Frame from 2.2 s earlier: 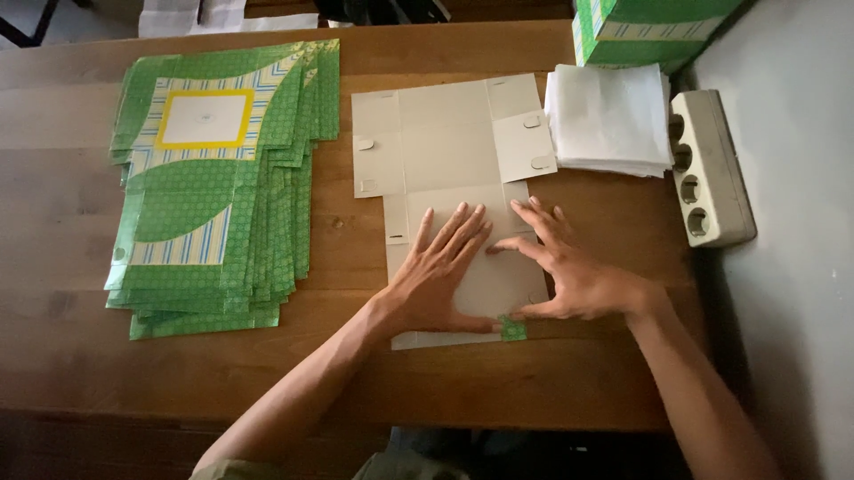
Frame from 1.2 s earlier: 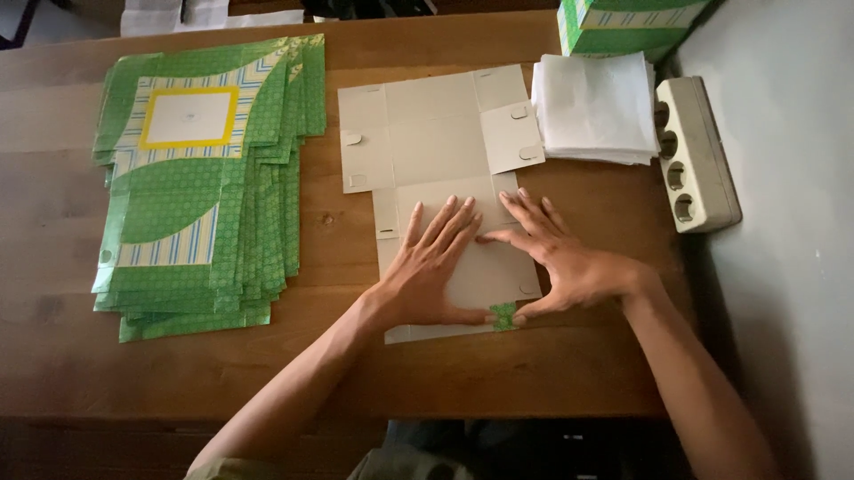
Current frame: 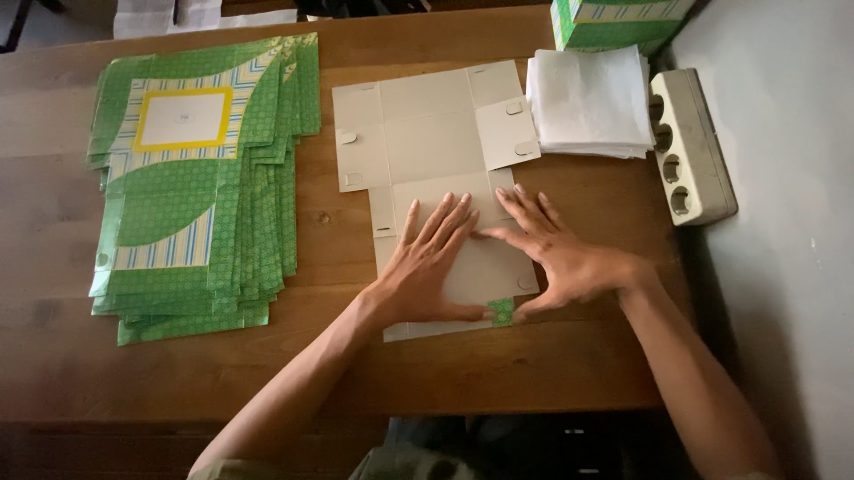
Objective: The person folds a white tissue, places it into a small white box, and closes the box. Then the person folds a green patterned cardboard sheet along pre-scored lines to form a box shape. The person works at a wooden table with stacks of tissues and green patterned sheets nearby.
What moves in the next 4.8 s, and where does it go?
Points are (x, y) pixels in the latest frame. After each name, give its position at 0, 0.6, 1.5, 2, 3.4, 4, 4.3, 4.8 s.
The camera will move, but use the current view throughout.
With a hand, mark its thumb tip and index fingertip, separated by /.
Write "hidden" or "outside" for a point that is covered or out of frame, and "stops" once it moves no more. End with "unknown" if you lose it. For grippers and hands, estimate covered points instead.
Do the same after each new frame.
left hand: (487, 317)/(478, 215) (487, 318)/(477, 216) (417, 354)/(370, 295) (403, 358)/(382, 327) (416, 324)/(434, 219) (417, 327)/(432, 219) (417, 341)/(433, 219) (420, 345)/(433, 218)
right hand: (507, 332)/(483, 236) (505, 335)/(480, 236) (509, 310)/(473, 240) (486, 291)/(423, 266) (462, 295)/(419, 316) (452, 302)/(423, 321) (454, 293)/(422, 320) (457, 297)/(422, 319)

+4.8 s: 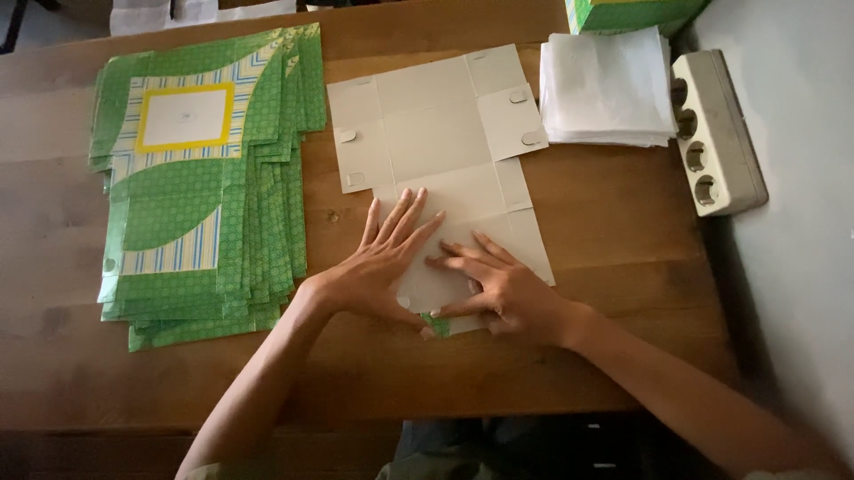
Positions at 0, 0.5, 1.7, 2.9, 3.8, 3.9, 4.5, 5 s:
left hand: (434, 348)/(444, 215) (430, 326)/(442, 219) (432, 340)/(445, 217) (421, 344)/(438, 314) (408, 334)/(413, 316) (407, 334)/(406, 318) (421, 316)/(405, 301) (440, 319)/(498, 285)
right hand: (471, 296)/(436, 320) (472, 293)/(435, 320) (468, 292)/(432, 320) (538, 302)/(503, 294) (556, 304)/(560, 292) (554, 301)/(561, 295) (534, 298)/(566, 302) (538, 255)/(538, 283)

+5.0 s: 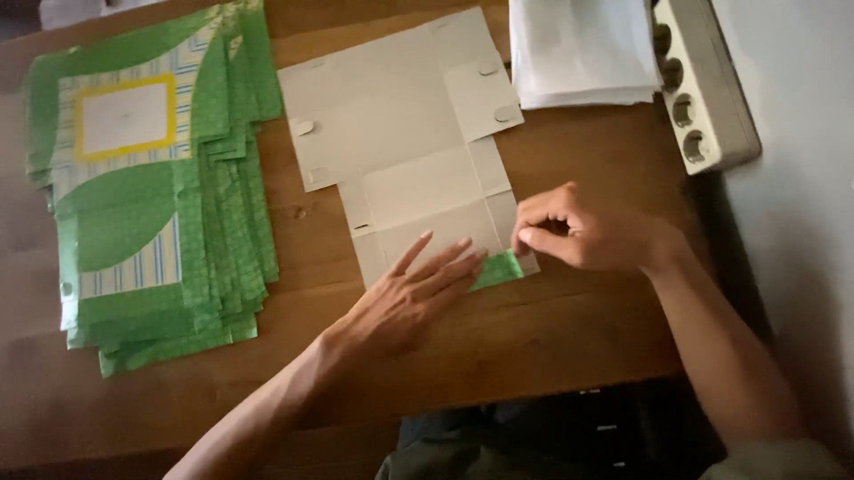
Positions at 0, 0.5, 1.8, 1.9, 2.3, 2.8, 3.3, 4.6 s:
left hand: (424, 312)/(481, 272) (495, 302)/(489, 281) (489, 288)/(483, 279) (489, 288)/(483, 278) (491, 287)/(483, 277) (485, 289)/(482, 280) (411, 321)/(386, 282) (392, 296)/(377, 265)
right hand: (520, 237)/(523, 265) (496, 246)/(491, 234) (503, 294)/(453, 208) (498, 293)/(454, 207) (485, 268)/(454, 208) (493, 283)/(453, 208) (502, 288)/(453, 209) (457, 277)/(414, 301)

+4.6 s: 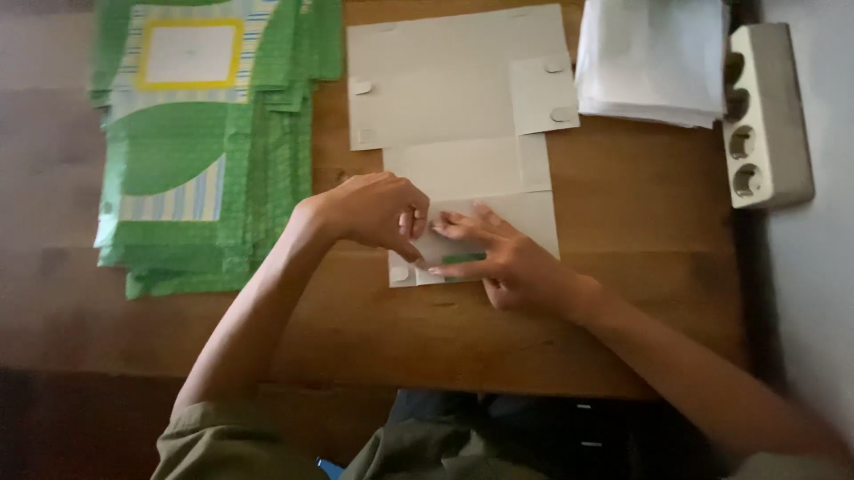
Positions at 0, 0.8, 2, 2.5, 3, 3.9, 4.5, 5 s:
green patterned cardboard box sheet with grey inside: (462, 157) (464, 155) (467, 157) (470, 158) (469, 165) (469, 165) (472, 165) (477, 182)
left hand: (420, 270)/(410, 238) (417, 285)/(412, 241) (444, 283)/(418, 256) (383, 281)/(413, 254) (388, 264)/(408, 260) (403, 271)/(428, 273) (424, 284)/(438, 288) (482, 324)/(488, 312)
right hand: (484, 265)/(439, 279) (476, 266)/(443, 277) (489, 270)/(454, 244) (555, 285)/(551, 264) (562, 265)/(554, 264) (565, 257)/(550, 262) (568, 256)/(553, 259) (633, 238)/(639, 231)

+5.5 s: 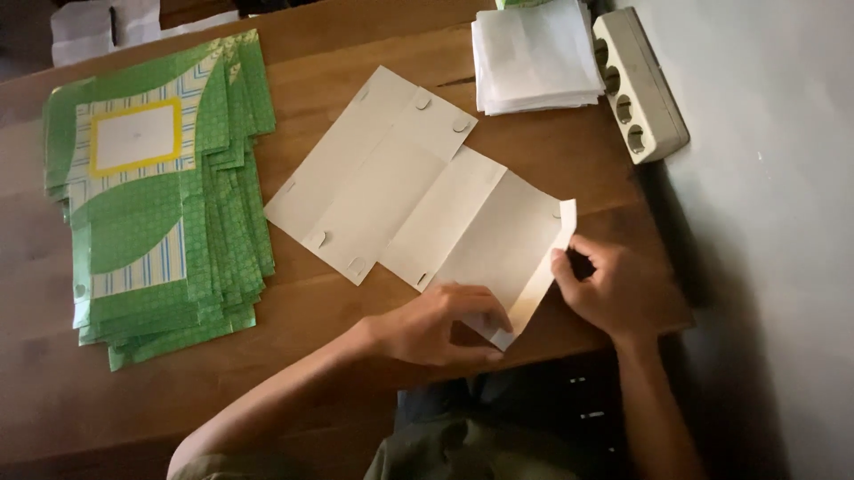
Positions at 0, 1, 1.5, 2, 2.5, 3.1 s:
green patterned cardboard box sheet with grey inside: (427, 217) (429, 246) (428, 249) (423, 248) stops
left hand: (499, 361)/(505, 332) (409, 233)/(424, 211) (457, 270)/(459, 210) (457, 270)/(458, 211) (457, 268)/(458, 209) (451, 248)/(422, 177)
right hand: (554, 242)/(566, 269) (510, 285)/(496, 266) (509, 280)/(496, 260) (499, 251)/(510, 203) (498, 194)/(507, 159) (477, 307)/(493, 239)

